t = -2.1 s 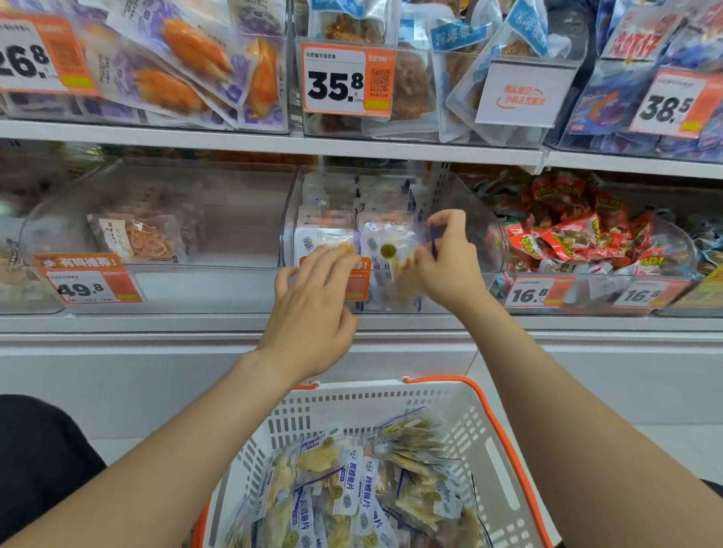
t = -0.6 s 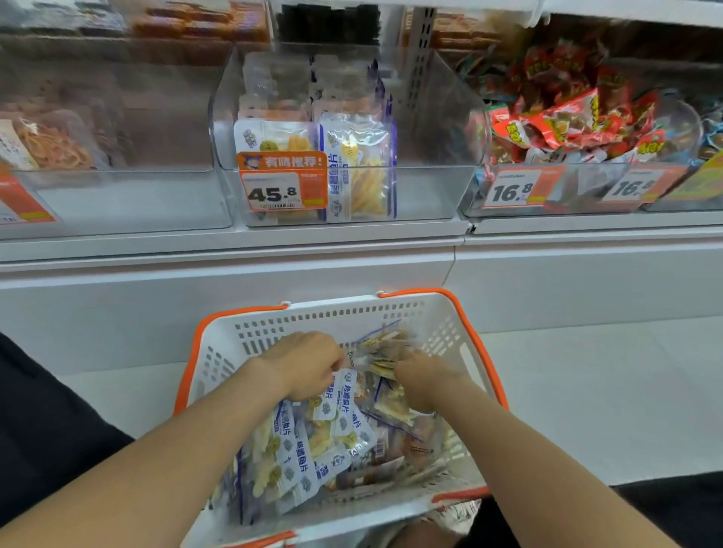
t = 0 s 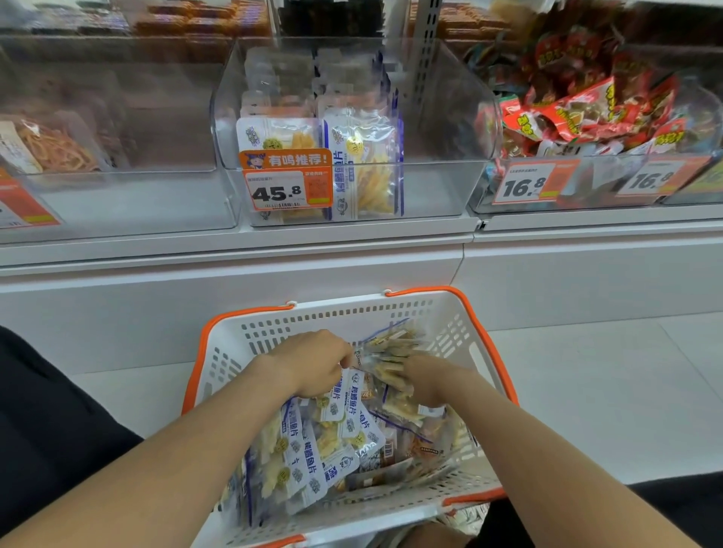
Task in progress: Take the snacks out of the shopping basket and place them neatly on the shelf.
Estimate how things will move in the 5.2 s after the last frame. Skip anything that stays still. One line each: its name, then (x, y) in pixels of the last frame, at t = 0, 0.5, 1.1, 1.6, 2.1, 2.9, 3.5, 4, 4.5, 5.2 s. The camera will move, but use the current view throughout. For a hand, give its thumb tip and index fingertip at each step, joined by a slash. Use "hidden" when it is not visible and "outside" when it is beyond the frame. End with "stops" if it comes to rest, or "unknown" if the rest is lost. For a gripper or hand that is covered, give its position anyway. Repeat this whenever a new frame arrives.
white and blue fish snack packet: (384, 362) (366, 328) (343, 216) (351, 52) (358, 152) (353, 139) (356, 141) (357, 144) (359, 159) (359, 159)
left hand: (334, 362)/(347, 364) (352, 317)/(344, 320) (320, 183)/(318, 163) (278, 88)/(299, 103) (303, 150)/(304, 112) (291, 145)/(297, 80) (330, 169)/(315, 95) (321, 99)/(330, 77) (339, 300)/(325, 295) (315, 381)/(318, 380)
right hand: (423, 388)/(419, 387) (391, 321)/(384, 299) (401, 216)/(372, 190) (379, 54)/(383, 56) (358, 159)/(403, 135) (353, 166)/(392, 133) (347, 173)/(374, 157) (354, 156)/(401, 134) (398, 266)/(393, 256) (377, 320)/(372, 317)

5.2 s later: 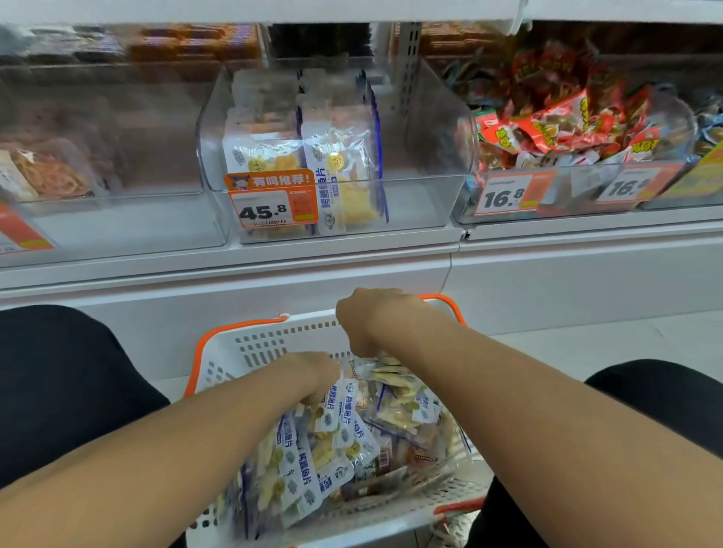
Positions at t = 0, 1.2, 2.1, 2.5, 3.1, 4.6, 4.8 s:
white and blue fish snack packet: hidden (317, 107) (340, 161) (350, 179) stops
left hand: (308, 392)/(311, 391) (227, 125)/(248, 80) (223, 177)/(249, 165) (288, 176)/(304, 180) (343, 366)/(351, 376) (303, 397)/(325, 399) (307, 401)/(330, 401)
right hand: (365, 331)/(360, 328) (328, 88)/(315, 87) (290, 140)/(281, 122) (337, 226)/(342, 244) (435, 411)/(425, 407) (384, 477)/(373, 444) (393, 460)/(388, 459)

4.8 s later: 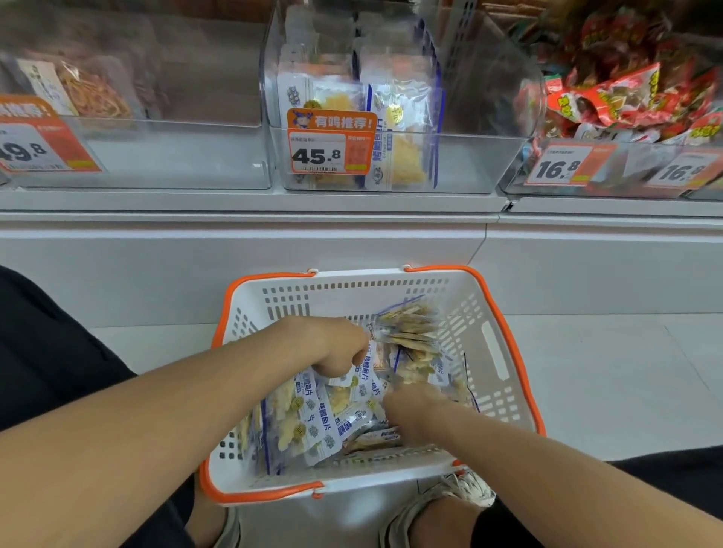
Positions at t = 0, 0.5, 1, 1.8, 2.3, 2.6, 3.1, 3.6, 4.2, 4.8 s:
white and blue fish snack packet: hidden (400, 322) (527, 46) (452, 49) (445, 50) (450, 50) (448, 55) stops
white and blue fish snack packet: hidden hidden hidden hidden hidden hidden hidden hidden (385, 295) (420, 201)
left hand: (338, 352)/(357, 355) (378, 329)/(377, 305) (431, 104)/(422, 59) (451, 131)/(420, 82) (448, 128)/(417, 82) (449, 128)/(410, 83) (446, 187)/(429, 182) (388, 276)/(384, 283) (351, 257)/(366, 259) (412, 156)/(407, 171)
right hand: (409, 418)/(404, 417) (384, 293)/(395, 286) (542, 54)/(554, 40) (468, 57)/(456, 24) (465, 35)/(461, 29) (445, 98)/(439, 68) (470, 113)/(478, 116) (440, 322)/(427, 313) (403, 281)/(390, 280) (427, 163)/(422, 176)

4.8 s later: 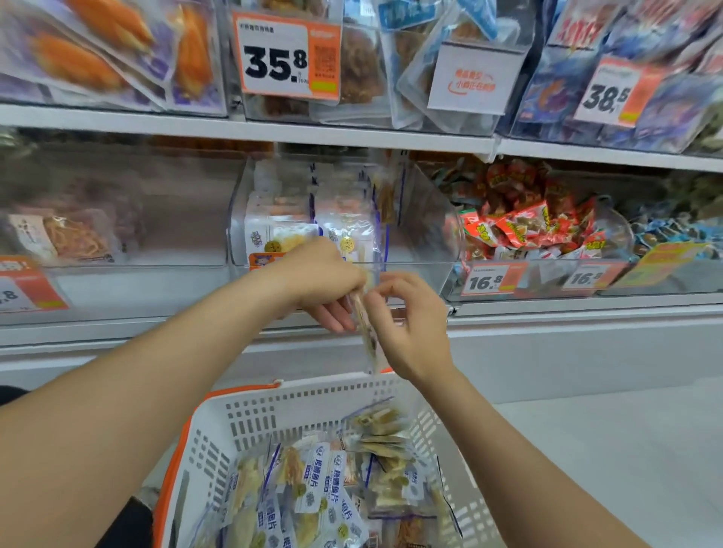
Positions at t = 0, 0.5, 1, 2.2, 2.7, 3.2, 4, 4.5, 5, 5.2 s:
white and blue fish snack packet: (366, 325) (385, 260) (417, 187) (378, 188) (387, 187) (387, 197) stops
white and blue fish snack packet: hidden hidden hidden hidden hidden hidden (368, 425) (354, 382) (381, 323) (389, 297)
left hand: (356, 288)/(353, 299) (370, 216)/(359, 208) (373, 230)/(357, 212) (381, 268)/(366, 230) (388, 265)/(360, 236) (385, 328)/(368, 325) (330, 379)/(333, 389) (365, 356)/(332, 372) (390, 302)/(395, 302) (371, 283)/(360, 276)
right hand: (368, 295)/(366, 303) (393, 257)/(409, 236) (436, 200)/(438, 193) (391, 191)/(381, 173) (394, 204)/(391, 203) (400, 305)/(400, 314) (391, 423)/(377, 419) (382, 350)/(368, 350) (390, 273)/(405, 253) (418, 249)/(402, 241)

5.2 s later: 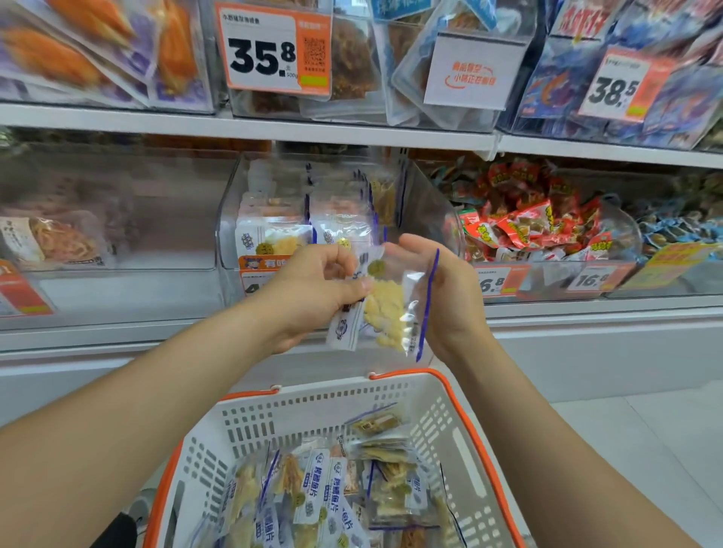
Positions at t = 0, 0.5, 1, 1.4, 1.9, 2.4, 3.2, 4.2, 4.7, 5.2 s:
white and blue fish snack packet: (384, 303) (422, 207) (393, 204) (392, 207) (382, 198) (386, 188) (390, 205) stops
white and blue fish snack packet: hidden hidden hidden hidden hidden hidden (383, 424) (356, 428) (370, 366) (403, 266)
left hand: (366, 288)/(354, 281) (363, 241)/(358, 217) (385, 274)/(358, 236) (366, 236)/(344, 242) (368, 236)/(353, 233) (368, 237)/(354, 235) (354, 374)/(344, 367) (325, 433)/(336, 390) (333, 355)/(330, 362) (365, 238)/(368, 248)
right hand: (414, 252)/(398, 244) (439, 213)/(460, 202) (405, 209)/(395, 189) (402, 204)/(393, 186) (396, 180)/(387, 165) (383, 224)/(373, 195) (380, 351)/(386, 361) (382, 391)/(367, 393) (388, 304)/(387, 338) (399, 249)/(413, 239)

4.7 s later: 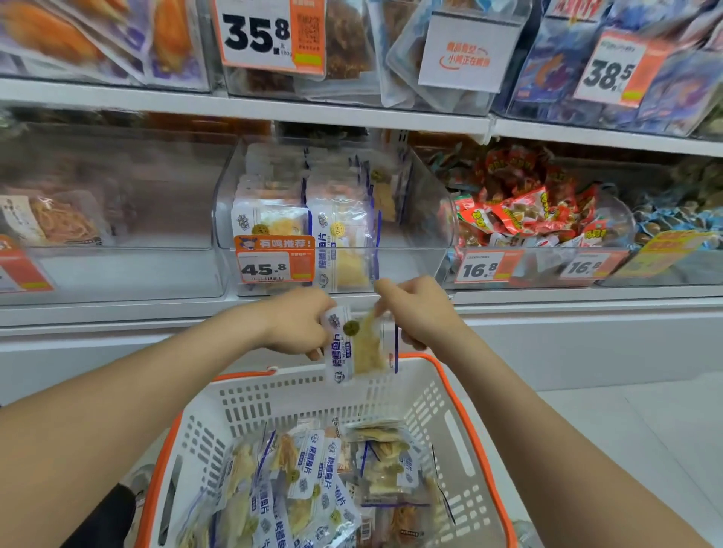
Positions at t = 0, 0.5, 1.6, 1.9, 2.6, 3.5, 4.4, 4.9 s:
white and blue fish snack packet: (361, 343) (394, 244) (385, 193) (380, 181) (384, 178) (386, 191) stops
small brown snack packet: (407, 523) (407, 523) (407, 523) (407, 523) (407, 523) (407, 523) (392, 523) (380, 500)
left hand: (327, 334)/(323, 341) (358, 218)/(361, 227) (360, 236)/(345, 211) (360, 249)/(345, 194) (355, 249)/(345, 197) (345, 368)/(341, 362) (322, 465)/(321, 475) (314, 463)/(323, 473)
right hand: (381, 285)/(380, 318) (391, 229)/(406, 219) (391, 202)/(371, 174) (399, 176)/(382, 153) (380, 201)/(377, 176) (362, 356)/(358, 366) (416, 510)/(412, 507) (404, 487)/(394, 495)

